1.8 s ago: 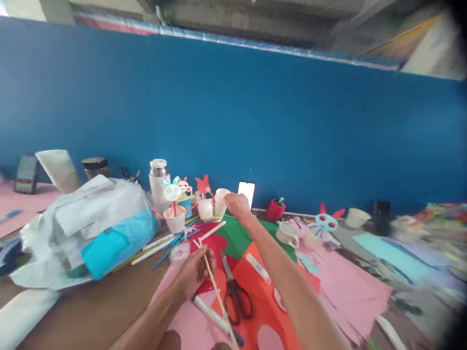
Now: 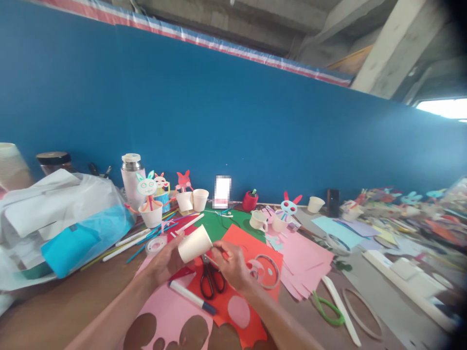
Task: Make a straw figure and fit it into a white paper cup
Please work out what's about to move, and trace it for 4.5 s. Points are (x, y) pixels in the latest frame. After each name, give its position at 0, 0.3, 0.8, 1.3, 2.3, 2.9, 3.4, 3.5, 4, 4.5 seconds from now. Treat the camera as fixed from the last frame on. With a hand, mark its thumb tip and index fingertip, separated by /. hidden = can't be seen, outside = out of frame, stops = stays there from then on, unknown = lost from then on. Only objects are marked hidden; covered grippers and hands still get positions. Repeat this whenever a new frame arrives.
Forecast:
white paper cup: (194, 244) (194, 245) (191, 242) (191, 241) (194, 241) (196, 243) (199, 247) (199, 247) (185, 240) (185, 241)
thin wooden stick: (219, 251) (216, 248) (215, 242) (223, 234) (220, 247) (221, 246) (221, 245) (221, 244) (212, 243) (213, 248)
left hand: (189, 236)/(195, 238) (189, 241)/(191, 240) (186, 241)/(187, 236) (187, 239)/(190, 228) (190, 236)/(190, 229) (192, 238)/(190, 229) (196, 245)/(191, 233) (195, 245)/(191, 232) (180, 230)/(182, 231) (179, 231)/(186, 229)
right hand: (214, 250)/(209, 250) (210, 253)/(211, 238) (221, 245)/(218, 251) (234, 245)/(231, 246) (232, 250)/(228, 251) (233, 249)/(229, 250) (234, 248)/(230, 248) (234, 247)/(230, 248) (233, 250)/(228, 249) (231, 254)/(227, 254)

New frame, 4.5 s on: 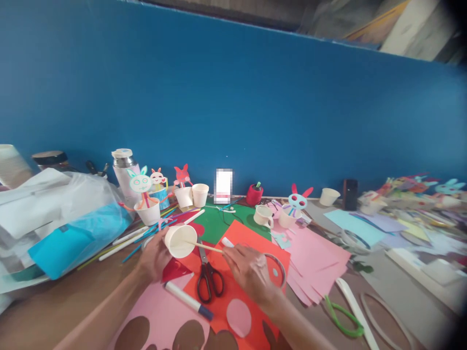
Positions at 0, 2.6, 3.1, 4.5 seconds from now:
white paper cup: (180, 240) (190, 245) stops
thin wooden stick: (209, 248) (212, 255) (209, 257) (209, 253)
right hand: (229, 255)/(224, 254) (226, 261)/(224, 269) (223, 260)/(223, 272) (222, 257)/(221, 259)

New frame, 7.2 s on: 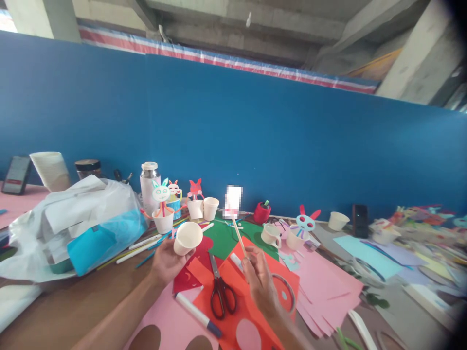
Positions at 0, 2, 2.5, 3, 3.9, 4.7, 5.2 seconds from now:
white paper cup: (188, 238) (199, 250) (201, 254) (202, 253) (204, 256) (207, 248) (210, 240)
thin wooden stick: (240, 239) (247, 282) (238, 277) (234, 279) (232, 282) (225, 260) (232, 251)
left hand: (177, 240)/(178, 235) (197, 264)/(195, 240) (200, 262)/(203, 241) (199, 262)/(203, 240) (200, 263)/(207, 245) (203, 257)/(209, 235) (206, 243)/(212, 227)
right hand: (248, 259)/(245, 252) (258, 298)/(242, 288) (246, 284)/(236, 280) (241, 290)/(231, 284) (238, 292)/(228, 288) (222, 262)/(215, 258) (227, 250)/(223, 248)

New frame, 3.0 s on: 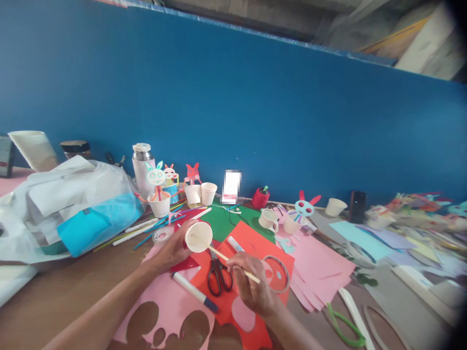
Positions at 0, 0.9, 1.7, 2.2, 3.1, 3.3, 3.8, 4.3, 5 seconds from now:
white paper cup: (198, 236) (200, 239) (203, 232) (207, 224) (206, 219) (202, 214) (194, 209) (201, 215) (196, 215)
thin wooden stick: (230, 262) (228, 264) (221, 243) (228, 235) (233, 232) (248, 214) (250, 211) (220, 226) (221, 222)
left hand: (196, 245)/(199, 224) (197, 246)/(204, 229) (200, 240)/(205, 220) (203, 227)/(209, 212) (204, 229)/(204, 209) (204, 224)/(202, 207) (195, 213)/(201, 211) (205, 224)/(201, 206) (197, 218)/(196, 205)
right hand: (236, 271)/(227, 266) (233, 273)/(224, 270) (219, 245)/(211, 242) (224, 234)/(220, 232) (234, 229)/(229, 236) (258, 213)/(248, 217) (254, 217)/(248, 214) (220, 243)/(219, 234) (222, 243)/(220, 234)

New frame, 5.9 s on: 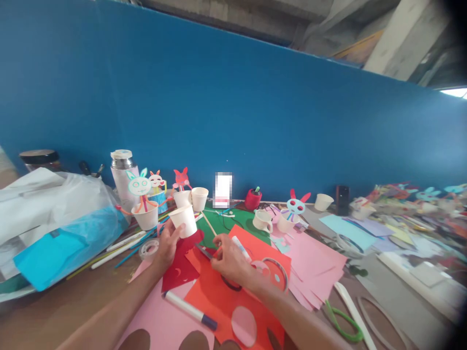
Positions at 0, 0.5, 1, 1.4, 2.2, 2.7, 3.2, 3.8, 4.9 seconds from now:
white paper cup: (184, 221) (185, 222) (198, 228) (207, 238) (205, 240) (202, 242) (204, 244) (210, 230) (187, 216)
thin wooden stick: (214, 232) (228, 224) (226, 223) (226, 220) (220, 229) (218, 235) (217, 226) (210, 227) (208, 232)
black-handled scissors: (217, 263) (223, 241) (227, 241) (237, 253) (228, 248) hidden hidden hidden (222, 236)
left hand: (184, 225)/(184, 215) (186, 226)/(185, 214) (199, 240)/(195, 216) (202, 250)/(203, 226) (202, 251)/(206, 224) (196, 248)/(208, 229) (197, 250)/(210, 230) (209, 245)/(218, 239) (186, 222)/(188, 221)
right hand: (219, 259)/(214, 244) (229, 244)/(226, 233) (232, 242)/(230, 239) (234, 234)/(232, 224) (228, 236)/(223, 235) (220, 247)/(216, 239) (219, 239)/(215, 238) (219, 239)/(215, 243) (224, 240)/(221, 247)

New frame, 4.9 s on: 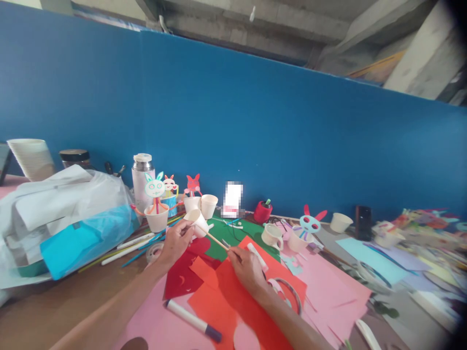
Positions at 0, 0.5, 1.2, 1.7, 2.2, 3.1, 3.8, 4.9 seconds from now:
left hand: (195, 227)/(197, 226) (195, 229)/(199, 228) (196, 232)/(201, 233) stops

